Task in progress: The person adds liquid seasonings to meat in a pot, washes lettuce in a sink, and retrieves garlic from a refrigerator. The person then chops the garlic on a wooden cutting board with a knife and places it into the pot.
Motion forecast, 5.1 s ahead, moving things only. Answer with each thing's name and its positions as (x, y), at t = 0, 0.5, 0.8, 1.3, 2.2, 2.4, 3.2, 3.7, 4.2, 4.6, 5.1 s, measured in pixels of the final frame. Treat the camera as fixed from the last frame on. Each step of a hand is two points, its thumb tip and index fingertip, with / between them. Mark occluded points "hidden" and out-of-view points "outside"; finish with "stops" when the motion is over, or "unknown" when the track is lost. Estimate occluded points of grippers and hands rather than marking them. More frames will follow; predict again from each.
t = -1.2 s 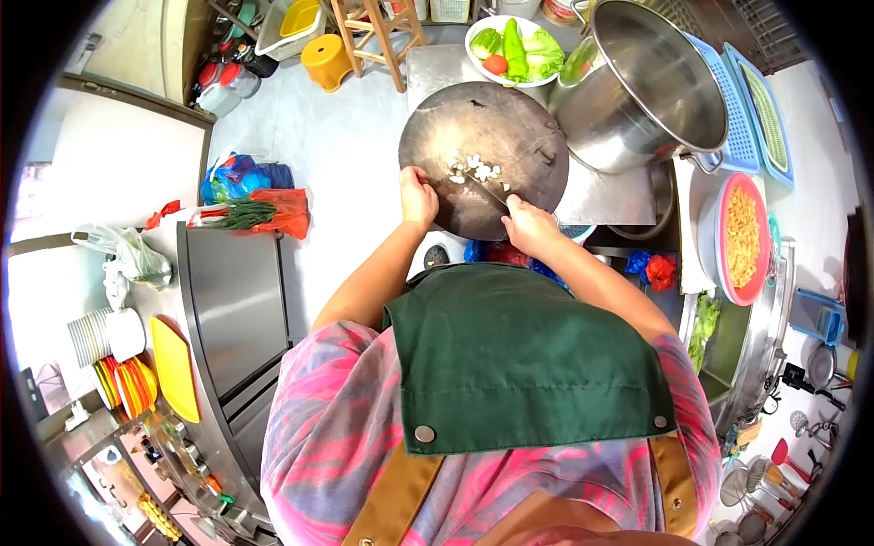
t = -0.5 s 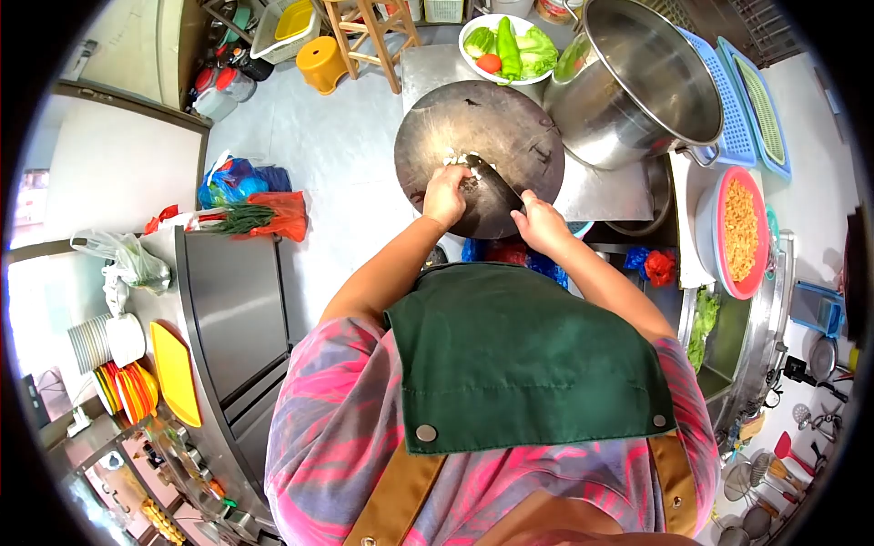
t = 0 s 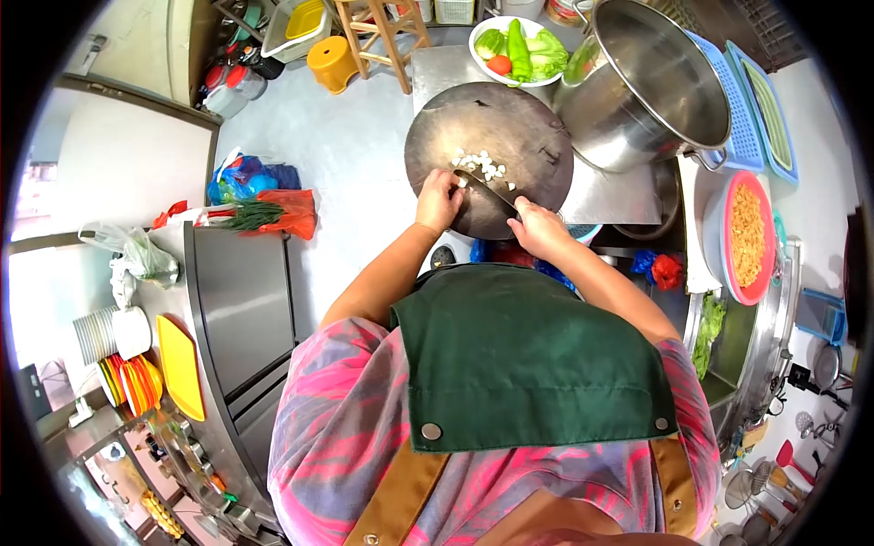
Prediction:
steel cleaver: (489, 192) (481, 199) (483, 196) (498, 188) (477, 207) (479, 200) (506, 195) (551, 212) (497, 190) (493, 180) (527, 161)
chopped garlic pieces: (479, 165) (479, 165) (479, 165) (479, 165) (479, 165) (479, 165) (471, 167) (488, 168) (475, 152) (464, 139) (451, 125)
left hand: (462, 193)/(455, 184) (461, 189)/(458, 187) (459, 189)/(458, 188) (454, 185)/(457, 169) (452, 194)/(452, 193) (450, 193)/(448, 192) (475, 173)/(467, 154) (471, 172)/(471, 168) (495, 164)/(482, 144) (468, 130)/(474, 133) (451, 108)/(463, 105)
right hand: (514, 222)/(523, 213) (510, 223)/(518, 212) (511, 223)/(520, 214) (520, 218)/(532, 209) (506, 226)/(514, 218) (506, 224)/(513, 216) (521, 226)/(525, 220) (550, 238)/(551, 238) (482, 218)/(486, 219) (477, 214)/(483, 205) (508, 198)/(526, 194)

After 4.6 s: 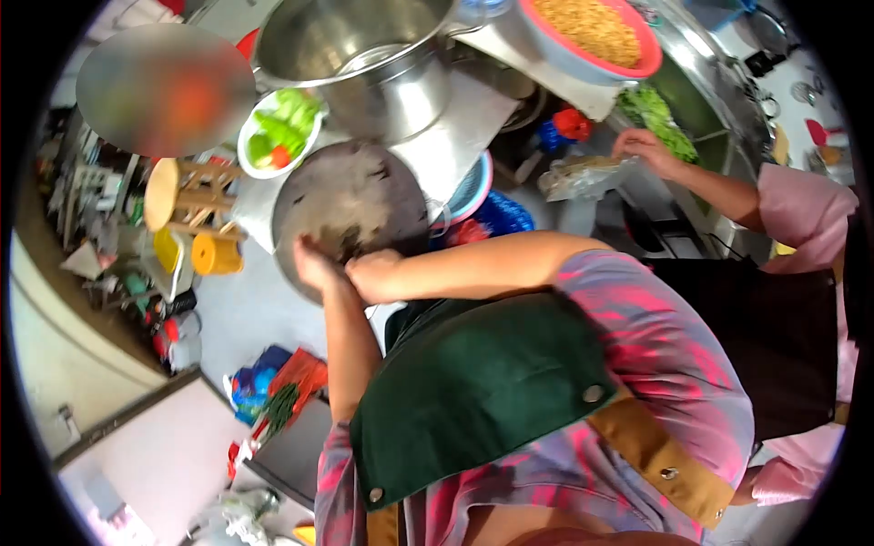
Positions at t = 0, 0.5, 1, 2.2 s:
steel cleaver: (341, 259) (343, 219) (351, 242) hidden
chopped garlic pieces: (309, 242) (293, 243) (371, 297) (647, 516)
left hand: (299, 239)/(307, 233) (282, 231)/(284, 221) (367, 273)/(373, 273) (657, 514)/(657, 517)
right hand: (362, 288)/(362, 275) (369, 251)/(376, 234) (436, 359)/(438, 345) (516, 545)/(516, 542)

